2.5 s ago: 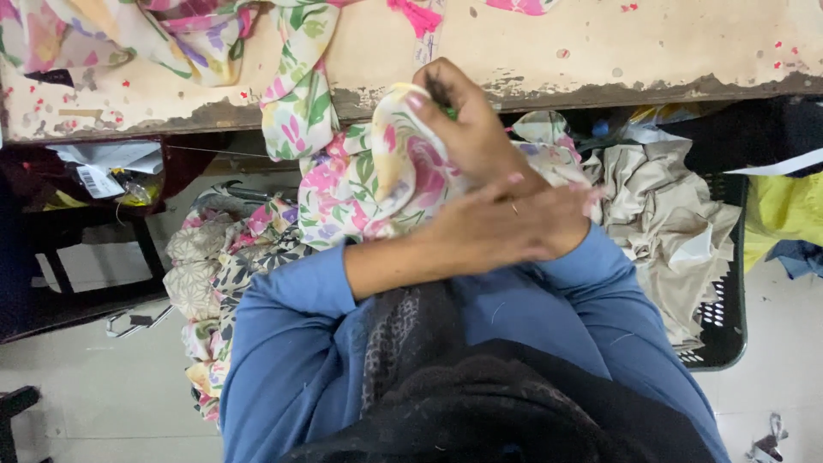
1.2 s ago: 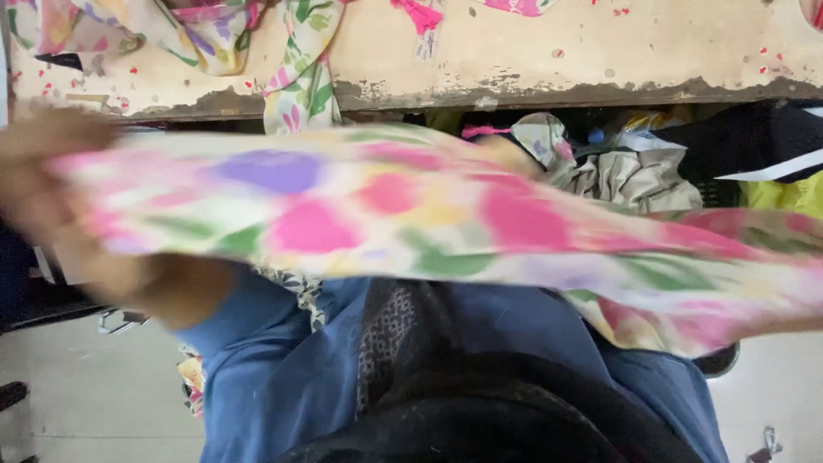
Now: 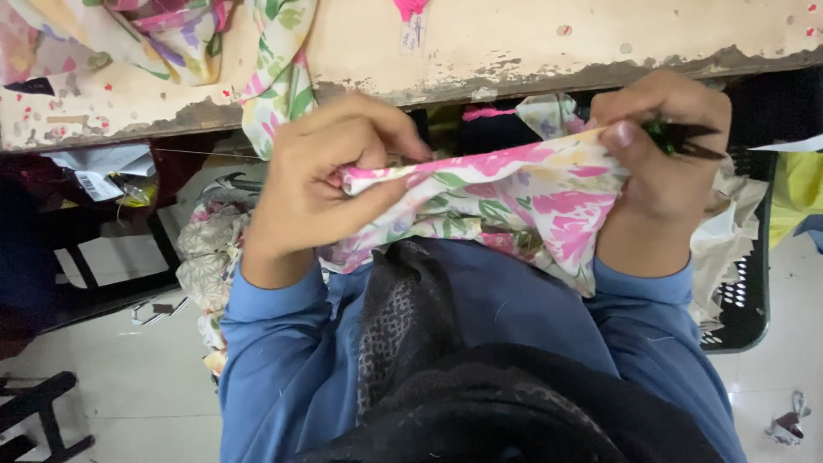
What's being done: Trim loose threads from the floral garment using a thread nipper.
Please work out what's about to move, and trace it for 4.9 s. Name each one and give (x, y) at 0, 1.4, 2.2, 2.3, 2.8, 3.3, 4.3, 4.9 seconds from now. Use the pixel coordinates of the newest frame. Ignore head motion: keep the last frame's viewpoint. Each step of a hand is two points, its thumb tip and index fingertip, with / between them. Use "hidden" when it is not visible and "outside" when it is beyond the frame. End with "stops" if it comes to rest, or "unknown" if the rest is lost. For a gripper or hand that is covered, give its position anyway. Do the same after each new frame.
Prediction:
white and pink floral garment: (469, 199) (442, 178) (445, 185) (444, 185) (444, 185) (441, 183) (448, 182) (450, 189)
dark thread nipper: (679, 139) (578, 159) (535, 178) (537, 180) (528, 176) (543, 162) (602, 137) (531, 179)
left hand: (416, 164)/(371, 183) (467, 196)/(414, 164) (471, 201)/(416, 173) (471, 202)/(416, 175) (476, 195)/(420, 177) (477, 196)/(420, 177) (467, 176)/(414, 188) (469, 183)/(422, 197)
right hand: (613, 123)/(600, 118) (558, 196)/(558, 137) (514, 178)/(525, 177) (517, 174)/(530, 174) (501, 187)/(512, 167) (534, 175)/(524, 157) (546, 163)/(557, 124) (508, 185)/(512, 179)

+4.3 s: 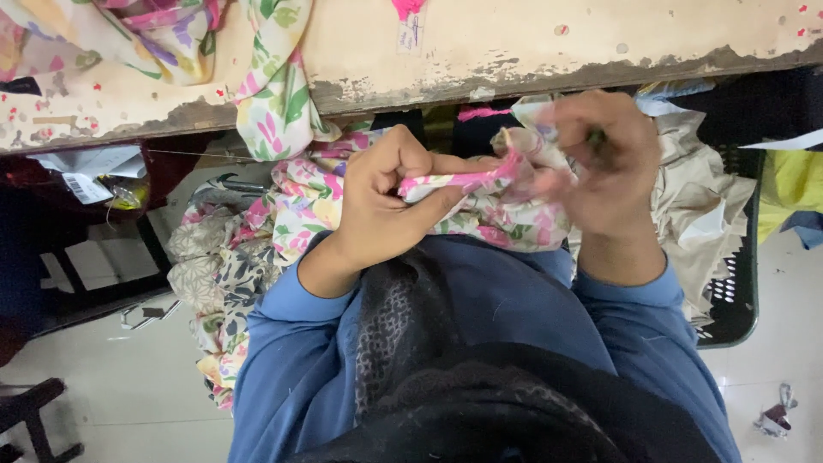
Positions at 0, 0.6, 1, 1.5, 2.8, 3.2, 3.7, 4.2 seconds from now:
white and pink floral garment: (444, 186) (446, 193) (445, 192) (456, 181) (467, 186) (467, 189) (456, 173) (452, 174)
dark thread nipper: (595, 141) (526, 183) (525, 185) (759, 123) (612, 130) (579, 145) (573, 188) (525, 172)
left hand: (463, 180)/(410, 193) (465, 187)/(418, 201) (464, 187)/(416, 199) (367, 126)/(391, 109) (475, 160)/(408, 159) (478, 163)/(407, 152) (478, 167)/(419, 156) (474, 171)/(420, 168)
right hand: (541, 167)/(552, 128) (503, 188)/(507, 183) (511, 189)/(524, 175) (697, 97)/(746, 81) (552, 109)/(548, 83) (529, 134)/(523, 138) (509, 185)/(506, 150) (519, 171)/(508, 170)

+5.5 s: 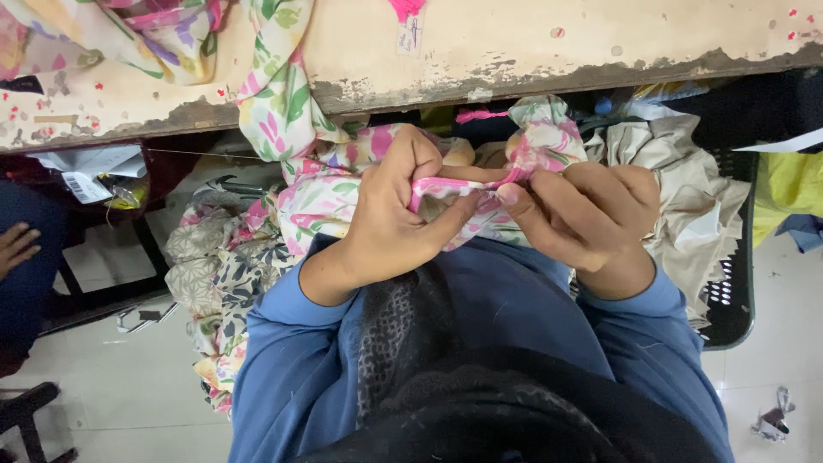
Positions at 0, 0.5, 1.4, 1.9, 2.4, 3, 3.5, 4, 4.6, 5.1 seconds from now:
white and pink floral garment: (447, 193) (451, 191) (428, 197) (442, 196) (444, 180) (439, 189) (444, 179) (485, 183) (465, 179) (464, 176)
dark thread nipper: (517, 188) (577, 176) (786, 130) (637, 127) hidden hidden hidden (794, 147) (582, 155) (571, 152)
left hand: (476, 188)/(420, 190) (477, 192)/(425, 191) (245, 216)/(233, 236) (399, 164)/(347, 177) (305, 127)/(310, 127) (180, 210)/(201, 200) (325, 169)/(324, 135) (508, 168)/(481, 160) (478, 167)/(438, 166) (467, 157)/(452, 149)
right hand: (521, 189)/(501, 191) (495, 197)/(529, 137) (767, 98)/(750, 106) (611, 119)/(613, 89) outside outside/(810, 126) outside (738, 116)/(751, 132) (514, 143)/(511, 139) (576, 57)/(585, 58)

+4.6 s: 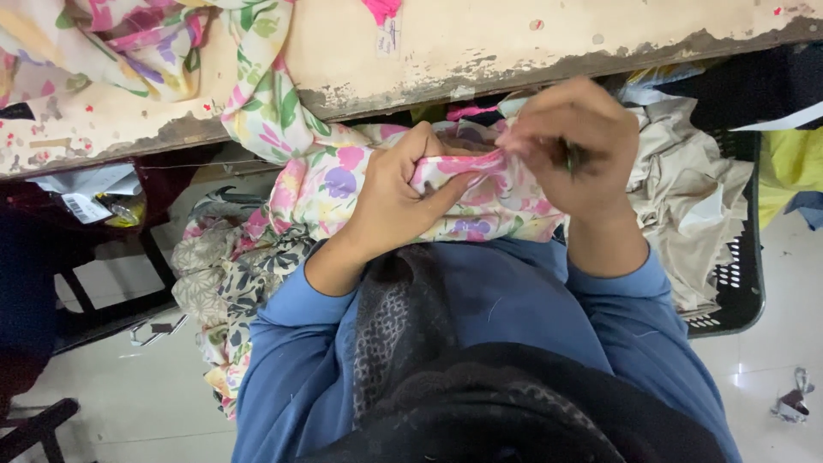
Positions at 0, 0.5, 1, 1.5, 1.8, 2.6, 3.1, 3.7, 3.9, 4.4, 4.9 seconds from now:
white and pink floral garment: (457, 186) (457, 181) (443, 151) (434, 170) (458, 174) (470, 174) (464, 169) (462, 169) (461, 169) (458, 167) (451, 170)
dark thread nipper: (572, 157) (561, 155) (548, 153) (536, 151) (548, 138) (542, 124) (502, 136) (498, 142) (510, 147) (497, 144) (487, 149)
left hand: (469, 172)/(428, 175) (457, 164)/(441, 158) (444, 198)/(451, 176) (470, 168)/(422, 176) (474, 178)/(415, 182) (467, 175)/(482, 147) (463, 175)/(474, 127) (468, 181)/(477, 132) (467, 181)/(476, 131) (467, 182)/(474, 127) (465, 186)/(471, 125)
right hand: (503, 148)/(500, 144) (563, 55)/(572, 56) (535, 46)/(520, 68) (481, 149)/(469, 142) (495, 128)/(489, 130) (523, 146)/(531, 102) (501, 152)/(495, 128) (491, 149)/(493, 142) (494, 154)/(489, 137) (492, 150)/(485, 137) (483, 159)/(478, 148)

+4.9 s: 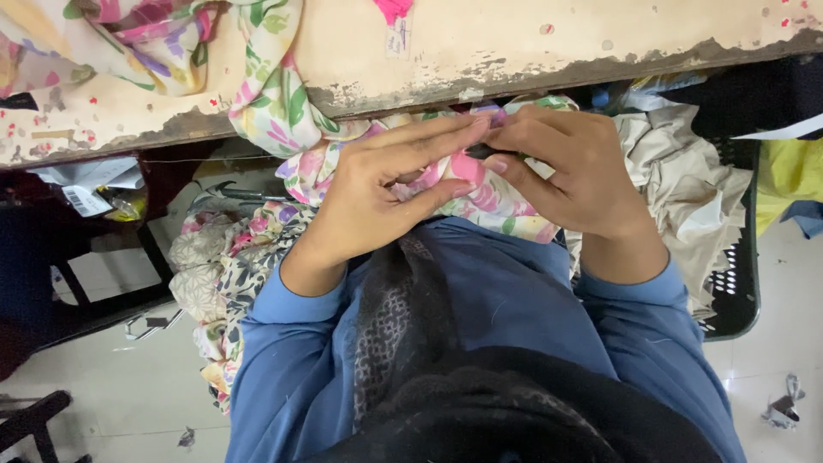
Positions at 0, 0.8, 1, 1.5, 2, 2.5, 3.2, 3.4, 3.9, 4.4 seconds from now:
white and pink floral garment: (460, 171) (452, 179) (452, 180) (449, 185) (430, 177) (455, 171) (446, 172) (443, 176) (465, 166) (500, 164)
dark thread nipper: (495, 152) (483, 157) (484, 158) (472, 163) (550, 149) (570, 138) (750, 147) (546, 158) hidden hidden
left hand: (473, 187)/(482, 127) (478, 194)/(487, 133) (480, 194)/(489, 130) (486, 196)/(492, 119) (357, 99)/(320, 29) (437, 149)/(427, 167) (462, 183)/(404, 175) (453, 187)/(396, 188) (301, 236)/(275, 245) (469, 179)/(474, 122)
right hand: (491, 161)/(486, 150) (486, 164)/(493, 162) (484, 165)/(492, 157) (485, 162)/(479, 161) (505, 171)/(496, 161) (522, 143)/(507, 137) (687, 150)/(638, 182) (514, 171)/(509, 162) (802, 73)/(773, 80) (808, 79)/(796, 47)

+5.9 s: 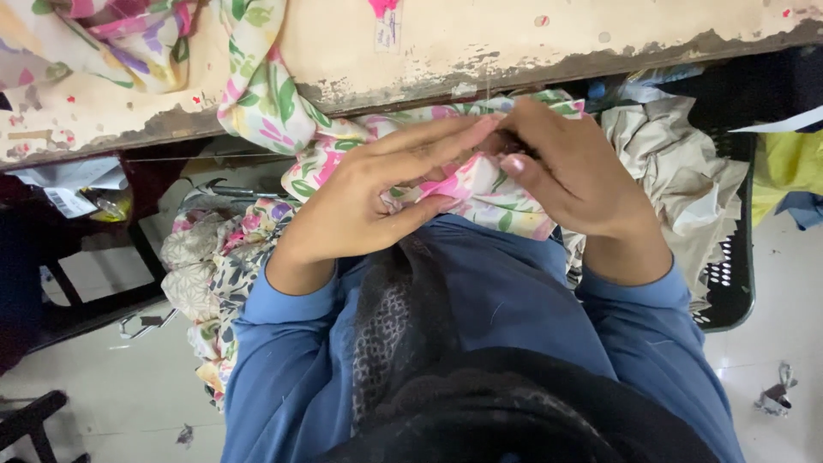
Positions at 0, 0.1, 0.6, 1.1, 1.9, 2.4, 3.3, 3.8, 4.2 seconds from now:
white and pink floral garment: (457, 180) (455, 181) (446, 182) (445, 167) (414, 164) (416, 170) (413, 160) (418, 162) (422, 166)
dark thread nipper: (512, 141) (506, 147) (520, 166) (769, 94) (541, 162) (512, 166) (529, 163) (489, 169) (538, 165)
left hand: (459, 198)/(481, 134) (458, 197)/(481, 135) (442, 176)/(459, 116) (292, 165)/(306, 171) (421, 182)/(371, 165) (417, 178)/(367, 163) (439, 163)/(384, 149) (447, 168)/(385, 160) (452, 182)/(390, 168)
right hand: (510, 155)/(491, 137) (498, 161)/(480, 144) (485, 180)/(473, 165) (742, 75)/(750, 87) (484, 158)/(493, 125) (502, 184)/(502, 129) (514, 180)/(520, 141) (471, 175)/(484, 161) (509, 166)/(509, 146)

